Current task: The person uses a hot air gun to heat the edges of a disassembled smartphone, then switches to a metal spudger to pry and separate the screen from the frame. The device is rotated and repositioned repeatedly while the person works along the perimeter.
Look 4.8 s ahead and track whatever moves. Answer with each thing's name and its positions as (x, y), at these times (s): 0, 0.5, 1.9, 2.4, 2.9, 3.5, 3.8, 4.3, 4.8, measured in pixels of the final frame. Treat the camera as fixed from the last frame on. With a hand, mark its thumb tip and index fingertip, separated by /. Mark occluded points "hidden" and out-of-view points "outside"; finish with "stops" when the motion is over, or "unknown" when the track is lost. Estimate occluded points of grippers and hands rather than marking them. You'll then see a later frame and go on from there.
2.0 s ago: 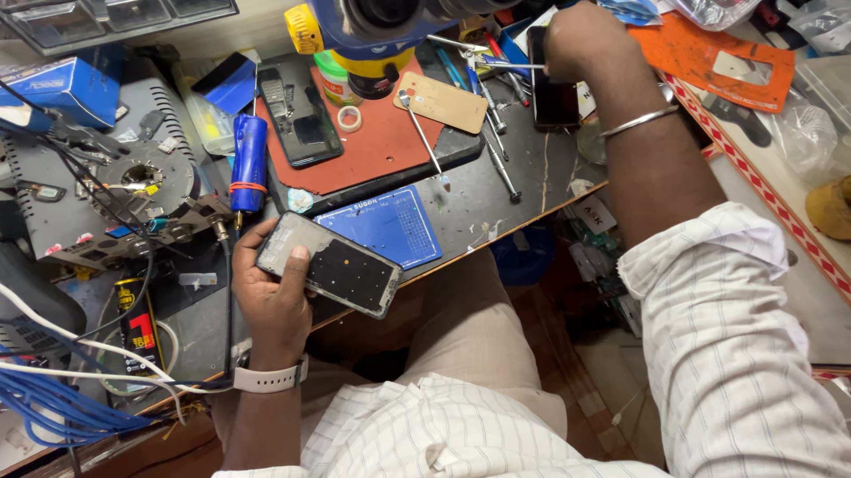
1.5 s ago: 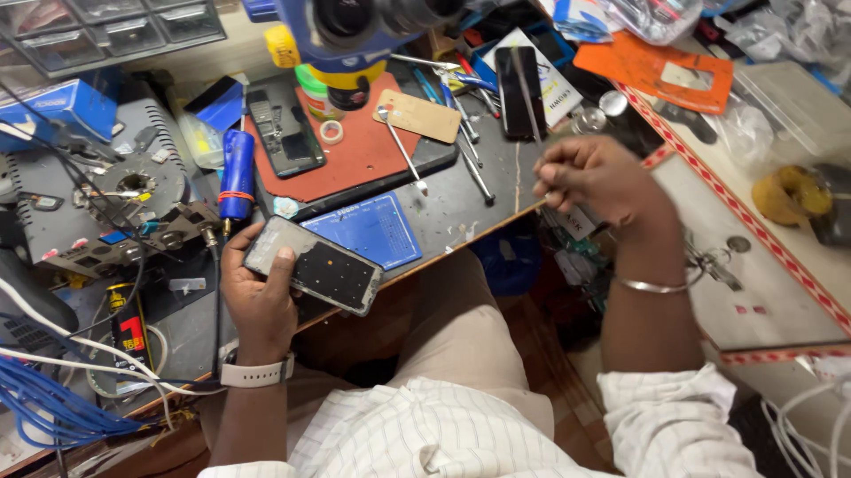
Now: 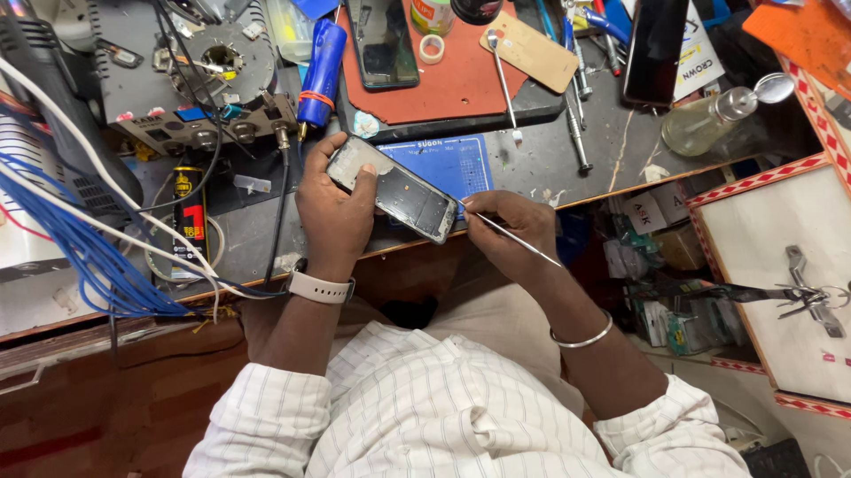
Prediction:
flat metal spudger: (511, 235) (501, 237) (433, 184) (443, 195) (485, 207) (440, 163) (496, 206) (437, 174) (436, 183)
right hand: (469, 213)/(470, 205) (466, 211)/(464, 203) (393, 167)/(390, 158) (409, 177)/(407, 169) (443, 190)/(446, 182) (394, 156)/(400, 150) (448, 192)/(456, 185) (397, 163)/(399, 156) (397, 169)/(399, 163)

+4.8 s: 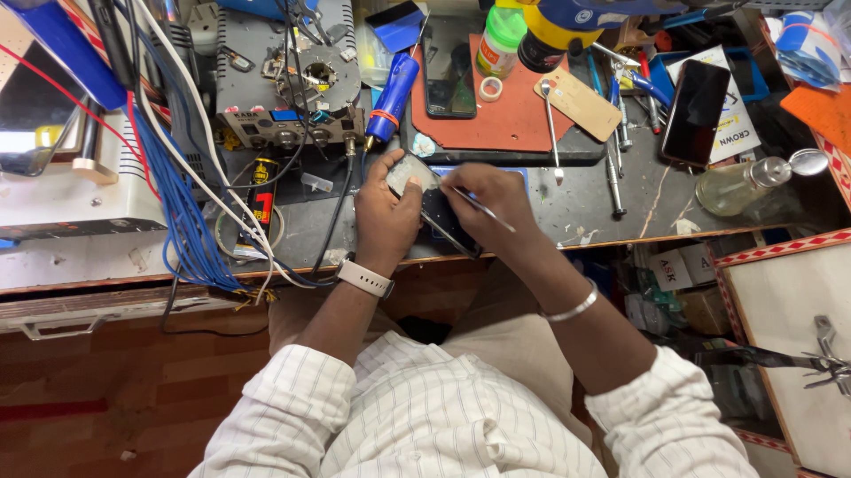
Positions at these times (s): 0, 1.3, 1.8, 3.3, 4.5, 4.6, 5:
flat metal spudger: (479, 206) (534, 223) (514, 233) (497, 246) (484, 246) stops
left hand: (417, 177)/(404, 149) (417, 178)/(401, 150) (418, 178)/(408, 166) stops
right hand: (445, 188)/(448, 183) (489, 194)/(493, 187) (475, 206)/(482, 202) (463, 209)/(469, 202) (459, 209)/(464, 207) stops

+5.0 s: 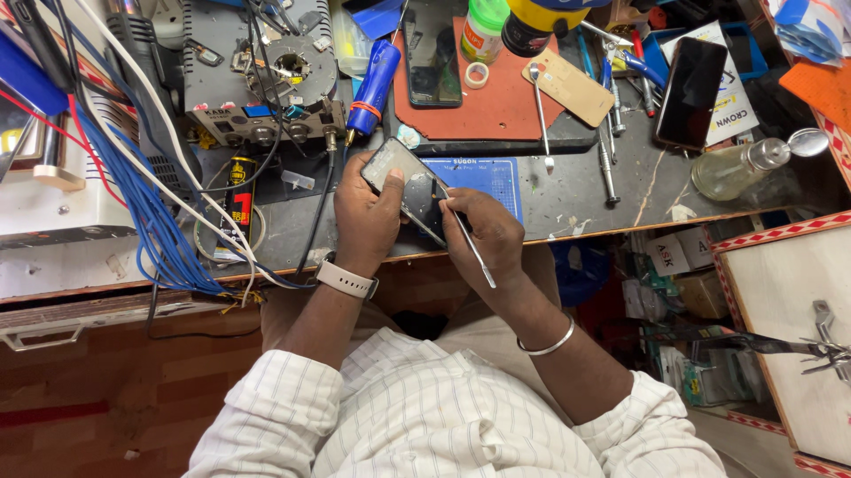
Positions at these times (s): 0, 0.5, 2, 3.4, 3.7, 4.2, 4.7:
disassembled smartphone: (412, 191) (420, 195) (416, 192) (408, 194) (432, 220) stops
flat metal spudger: (468, 240) (494, 259) (489, 245) (443, 198) (460, 164) (466, 174) (471, 168)
left hand: (398, 171)/(390, 157) (400, 170)/(390, 157) (400, 172)/(384, 138) (401, 173)/(389, 140) (417, 188)/(416, 152) stops
right hand: (446, 204)/(451, 201) (470, 224)/(477, 224) (461, 208)/(471, 210) (408, 164)/(416, 161) (422, 155)/(428, 149) (423, 151)/(424, 137) (434, 140)/(432, 133)

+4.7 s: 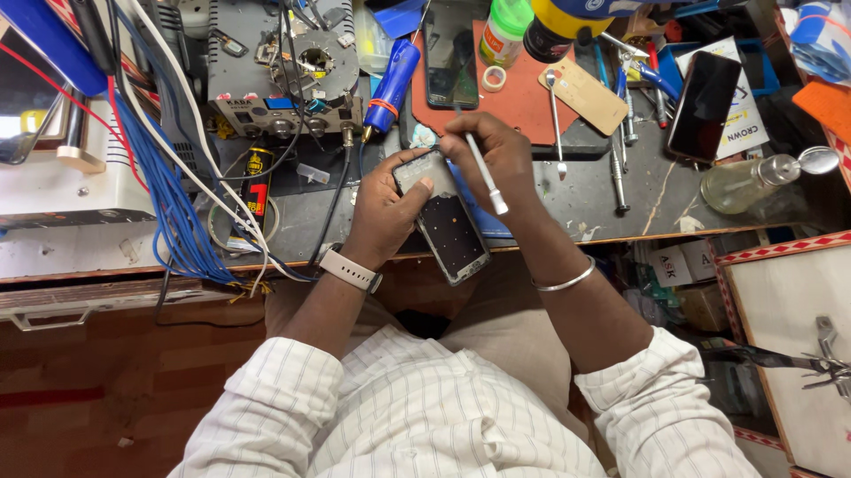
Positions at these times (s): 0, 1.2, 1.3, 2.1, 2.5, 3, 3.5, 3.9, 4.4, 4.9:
disassembled smartphone: (441, 216) (414, 206) (413, 209) (418, 208) (423, 209) (426, 209) (428, 208) (426, 208) (426, 208) (434, 210)
flat metal spudger: (484, 170) (650, 244) (652, 237) (714, 174) (651, 139) stops
thin pointed metal pry tool: (622, 146) (622, 146) (622, 146) (622, 146) (622, 146) (631, 152) (644, 171) (707, 210) (695, 207) (581, 227)
silver precision screwdriver with black cap: (617, 181) (617, 181) (617, 181) (617, 181) (617, 181) (617, 181) (617, 181) (617, 181) (667, 162) (634, 139)
left hand: (431, 183)/(432, 154) (399, 171)/(400, 148) (399, 173)/(401, 150) (407, 174)/(408, 154) (411, 175)/(412, 154) (415, 176)/(416, 156) (417, 174)/(417, 155) (415, 174)/(415, 154) (414, 172)/(415, 152) (421, 176)/(417, 145)
right hand: (449, 141)/(447, 134) (603, 212)/(599, 200) (607, 203)/(598, 189) (651, 175)/(643, 199) (627, 153)/(644, 154) (641, 171)/(650, 169) (655, 209)/(661, 200) (717, 220)/(724, 231) (697, 213)/(697, 218) (624, 215)/(622, 218)

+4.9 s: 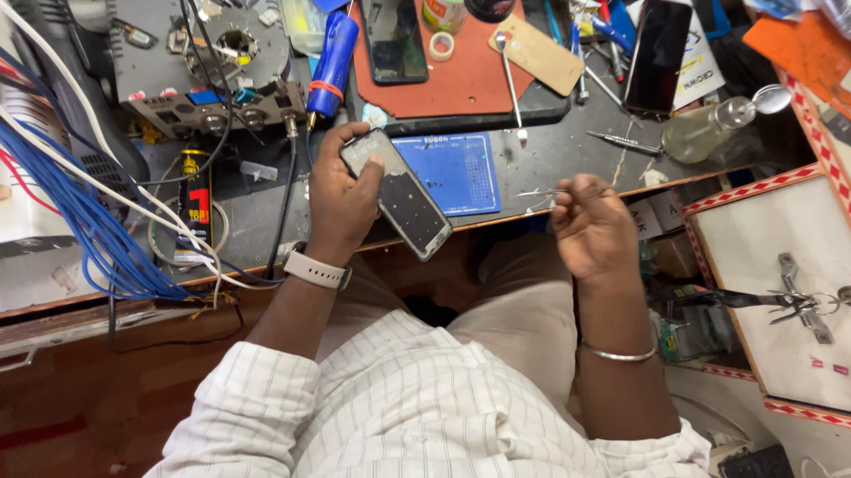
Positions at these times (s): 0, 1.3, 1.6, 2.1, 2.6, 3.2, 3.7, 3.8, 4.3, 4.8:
thin pointed metal pry tool: (548, 194) (598, 155) (530, 242) (507, 243) (508, 243) (491, 236) (488, 242) (499, 252) (498, 250) (498, 259)
right hand: (590, 176)/(587, 179) (626, 130)/(597, 145) (506, 237)/(510, 228) (495, 242)/(500, 233) (494, 241)/(498, 233) (461, 225)/(471, 222) (459, 226)/(468, 223) (466, 230)/(475, 229) (464, 225)/(471, 224) (465, 227)/(467, 226)

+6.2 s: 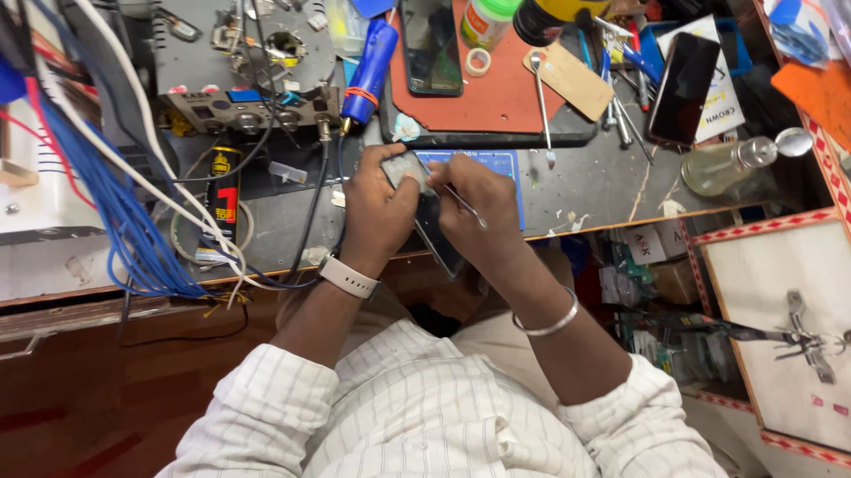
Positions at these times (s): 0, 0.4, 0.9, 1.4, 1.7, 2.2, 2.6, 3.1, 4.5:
disassembled smartphone: (425, 212) (429, 215) (432, 229) (433, 219) (433, 222) (428, 222) (437, 235) (432, 226) (432, 226)
thin pointed metal pry tool: (460, 202) (463, 192) (470, 179) (504, 171) (499, 194) (483, 204) (485, 187) (486, 204) (487, 204)
left hand: (408, 176)/(402, 151) (407, 175)/(401, 150) (419, 187)/(420, 160) (421, 179)/(413, 149) (424, 181)/(418, 168) (419, 181)/(413, 173) (432, 191)/(428, 176) (424, 184)/(422, 170) (424, 184)/(421, 170)
right hand: (446, 181)/(447, 182) (445, 174)/(450, 177) (446, 166)/(448, 166) (468, 158)/(471, 152) (458, 170)/(465, 166) (447, 176)/(458, 174) (458, 166)/(466, 164) (452, 176)/(459, 169) (451, 176)/(456, 168)

